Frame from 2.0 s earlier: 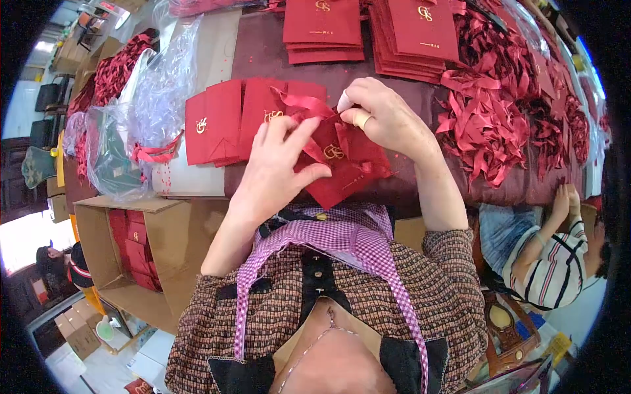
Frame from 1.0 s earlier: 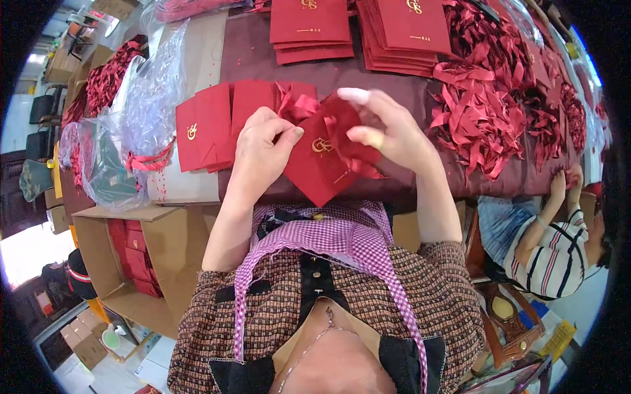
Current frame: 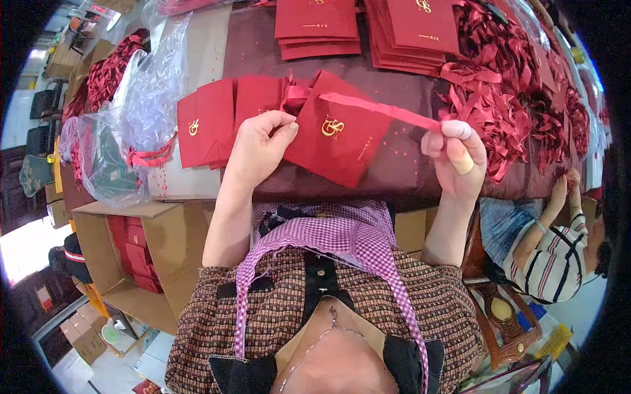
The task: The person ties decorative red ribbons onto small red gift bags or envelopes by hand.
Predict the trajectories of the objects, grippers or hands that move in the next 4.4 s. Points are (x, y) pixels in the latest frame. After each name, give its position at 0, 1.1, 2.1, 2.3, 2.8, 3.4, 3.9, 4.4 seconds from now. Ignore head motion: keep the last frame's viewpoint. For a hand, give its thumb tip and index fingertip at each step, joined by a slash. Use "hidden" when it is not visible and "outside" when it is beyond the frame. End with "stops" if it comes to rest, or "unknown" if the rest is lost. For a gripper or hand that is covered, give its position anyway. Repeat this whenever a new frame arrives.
red gift bag with gold logo: (337, 130) (340, 106) (347, 108) (348, 110) (346, 189) (345, 176) (311, 130) outside
red satin ribbon: (385, 109) (341, 94) (347, 97) (351, 98) (348, 176) (353, 153) (288, 90) outside
left hand: (293, 127)/(293, 123) (303, 127)/(305, 121) (315, 140)/(323, 128) (313, 146)/(316, 139) (314, 165)/(319, 163) (302, 163)/(307, 131) (248, 98)/(275, 91) (178, 132)/(183, 116)
right hand: (451, 148)/(447, 128) (324, 140)/(334, 134) (330, 141)/(341, 135) (335, 154)/(347, 141) (337, 164)/(343, 151) (351, 144)/(362, 136) (359, 162)/(321, 136) outside

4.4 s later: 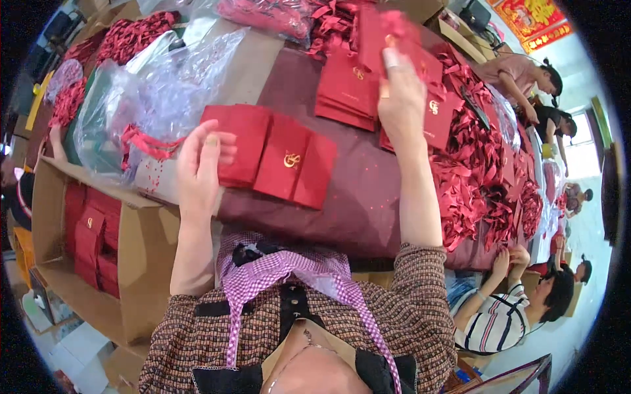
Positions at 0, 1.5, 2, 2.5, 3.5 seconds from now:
red gift bag with gold logo: (387, 41) (355, 88) stops
red gift bag with gold logo: (294, 163) (355, 183) (357, 188) (359, 194) (345, 194)
red satin ribbon: hidden (374, 203) (370, 199) (367, 203) (366, 219)
left hand: (211, 136)/(218, 122) (287, 149)/(281, 141) (288, 156)/(286, 149) (300, 167)/(298, 159) (295, 171)/(294, 161)
right hand: (383, 78)/(390, 52) (394, 202)/(396, 191) (396, 188)/(406, 193) (380, 182)/(379, 171) (356, 173)/(361, 167)

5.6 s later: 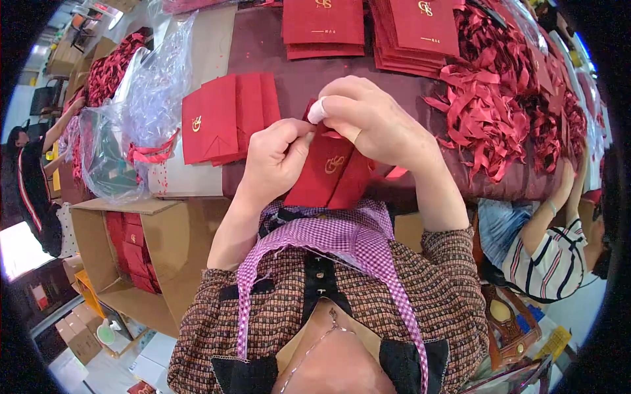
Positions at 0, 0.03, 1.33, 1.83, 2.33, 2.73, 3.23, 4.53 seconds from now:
red gift bag with gold logo: (331, 167) (331, 169) (325, 126) (331, 122) (331, 113) (338, 119) (342, 115) (371, 149)
red satin ribbon: (392, 173) (393, 173) (344, 116) (386, 110) (355, 114) (346, 112) (337, 102) (362, 110)
left hand: (305, 140)/(311, 132) (305, 140)/(311, 132) (290, 125)/(281, 124) (292, 120)/(282, 124) (294, 129)/(296, 117) (298, 135)/(301, 117) (304, 138)/(307, 121) (353, 152)/(355, 147)
right hand: (334, 123)/(319, 113) (334, 124)/(322, 115) (378, 160)/(385, 151) (448, 153)/(435, 123) (399, 146)/(391, 143) (370, 149)/(359, 143) (332, 149)/(335, 146) (373, 159)/(377, 157)

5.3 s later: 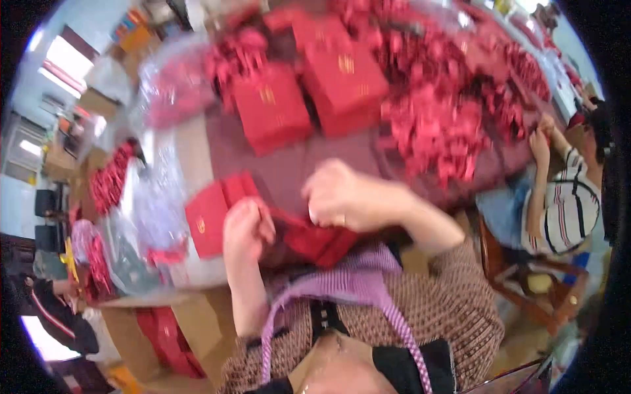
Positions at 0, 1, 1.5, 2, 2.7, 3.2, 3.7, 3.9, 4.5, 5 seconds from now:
red gift bag with gold logo: (320, 236) (305, 202) (307, 216) (320, 211) (316, 220) (313, 226) (322, 234) (323, 234) (324, 229) (322, 235)
red satin ribbon: (286, 217) (270, 192) (275, 190) (285, 186) (288, 187) (290, 187) (295, 188) stops
red satin ribbon: hidden (375, 143) (388, 149) (371, 155) (369, 177) (370, 178) stops
left hand: (258, 204)/(265, 209) (271, 205)/(269, 197) (274, 207)/(269, 196) (284, 206)/(280, 191) (291, 210)/(291, 198) (296, 212)/(295, 198) (301, 215)/(298, 200) (303, 215)/(301, 200) (306, 210)/(303, 192) (305, 214)/(303, 198)
right hand: (326, 222)/(327, 219) (383, 137)/(380, 125) (399, 182)/(400, 169) (350, 199)/(348, 191) (313, 202)/(315, 195) (309, 200)/(314, 196) (310, 201)/(315, 198) (312, 202)/(316, 199) (316, 196)/(318, 196) (313, 202)/(316, 200)

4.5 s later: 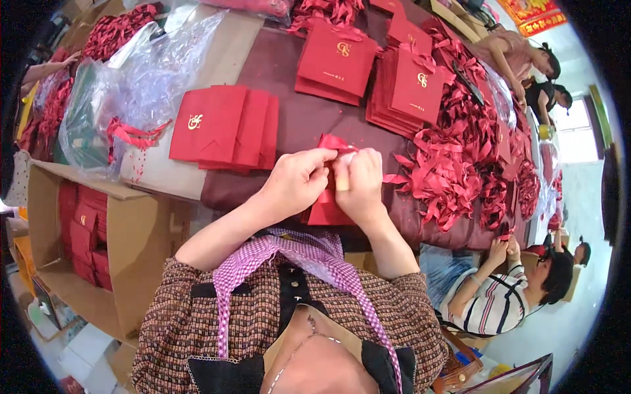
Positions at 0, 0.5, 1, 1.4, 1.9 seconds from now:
red gift bag with gold logo: (330, 197) (326, 201) (325, 194) (321, 188) (322, 197)
red satin ribbon: (331, 143) (331, 143) (331, 142) (322, 137) (300, 197)
left hand: (326, 169)/(333, 152) (324, 172)/(330, 157) (316, 168)/(319, 162) (312, 159)/(321, 148) (311, 163)/(314, 160)
right hand: (339, 163)/(343, 164) (337, 166)/(343, 166) (333, 180)/(341, 175) (328, 165)/(334, 159) (332, 162)/(325, 151)

